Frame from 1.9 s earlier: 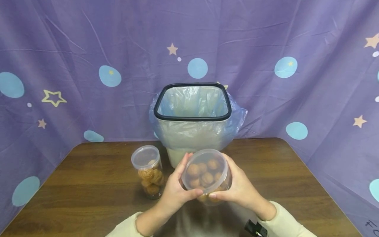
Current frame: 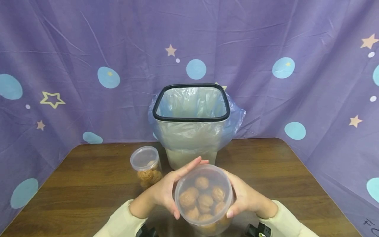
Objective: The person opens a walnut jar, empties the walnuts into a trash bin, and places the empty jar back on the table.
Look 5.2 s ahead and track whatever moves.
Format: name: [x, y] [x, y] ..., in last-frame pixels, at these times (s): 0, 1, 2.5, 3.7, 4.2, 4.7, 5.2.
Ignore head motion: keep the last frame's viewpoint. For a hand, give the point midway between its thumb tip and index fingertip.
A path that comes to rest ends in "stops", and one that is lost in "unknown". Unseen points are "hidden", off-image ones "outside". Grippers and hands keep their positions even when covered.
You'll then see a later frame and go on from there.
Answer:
wide clear plastic jar: [205, 202] [206, 191] [232, 177] [238, 173] [246, 158] [249, 155] [251, 153]
wide round translucent lid: [203, 194] [203, 181] [186, 185] [190, 201] [192, 203] [194, 206] [193, 210]
bunch of walnuts: [203, 201] [202, 187] [229, 178] [235, 174] [242, 158] [245, 155] [248, 153]
left hand: [186, 184] [186, 175] [170, 181] [178, 195] [181, 197] [181, 199] [184, 203]
right hand: [210, 188] [209, 183] [234, 173] [241, 168] [248, 155] [251, 153] [253, 149]

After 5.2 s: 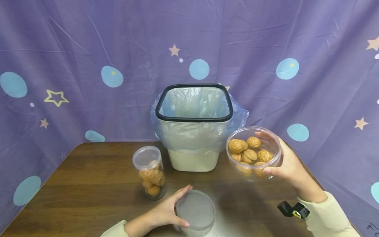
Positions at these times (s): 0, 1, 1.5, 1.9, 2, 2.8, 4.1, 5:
wide clear plastic jar: [254, 154] [265, 130] [263, 117] [259, 111] [259, 110] [258, 101] [252, 95] [251, 93]
bunch of walnuts: [250, 154] [260, 130] [258, 119] [256, 113] [255, 112] [254, 104] [249, 99] [249, 97]
left hand: [185, 204] [184, 202] [186, 194] [189, 186] [189, 184] [183, 141] [159, 95] [164, 99]
right hand: [256, 150] [268, 126] [265, 111] [261, 104] [261, 103] [260, 94] [253, 88] [253, 87]

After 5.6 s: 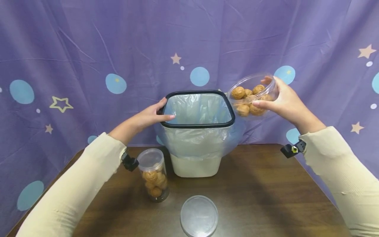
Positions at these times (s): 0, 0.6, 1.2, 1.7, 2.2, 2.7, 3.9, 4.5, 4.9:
wide clear plastic jar: [252, 96] [248, 91] [243, 89] [236, 86] [233, 83] [228, 84] [223, 83] [220, 87] [218, 84]
bunch of walnuts: [249, 99] [246, 95] [242, 93] [235, 90] [233, 89] [228, 89] [223, 89] [220, 93] [219, 90]
right hand: [253, 90] [248, 87] [244, 84] [237, 82] [234, 81] [228, 83] [221, 84] [217, 86] [216, 88]

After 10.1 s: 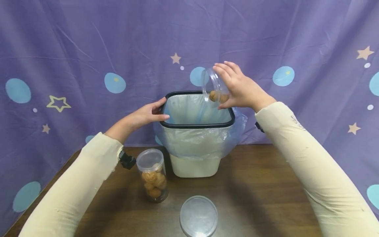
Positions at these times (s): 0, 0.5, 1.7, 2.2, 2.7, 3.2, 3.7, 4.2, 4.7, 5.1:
wide clear plastic jar: [216, 87] [217, 88] [215, 88] [218, 85] [225, 82] [235, 84] [252, 100] [261, 122] [257, 148] [255, 166]
right hand: [211, 90] [213, 90] [211, 91] [215, 88] [224, 84] [236, 86] [255, 102] [263, 125] [259, 151] [258, 164]

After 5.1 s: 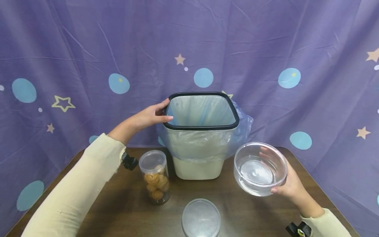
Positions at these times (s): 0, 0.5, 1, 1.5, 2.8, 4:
wide clear plastic jar: [260, 169] [249, 183] [244, 192] [243, 194] [243, 198] [240, 197]
right hand: [263, 168] [252, 176] [248, 183] [246, 187] [246, 192] [247, 187]

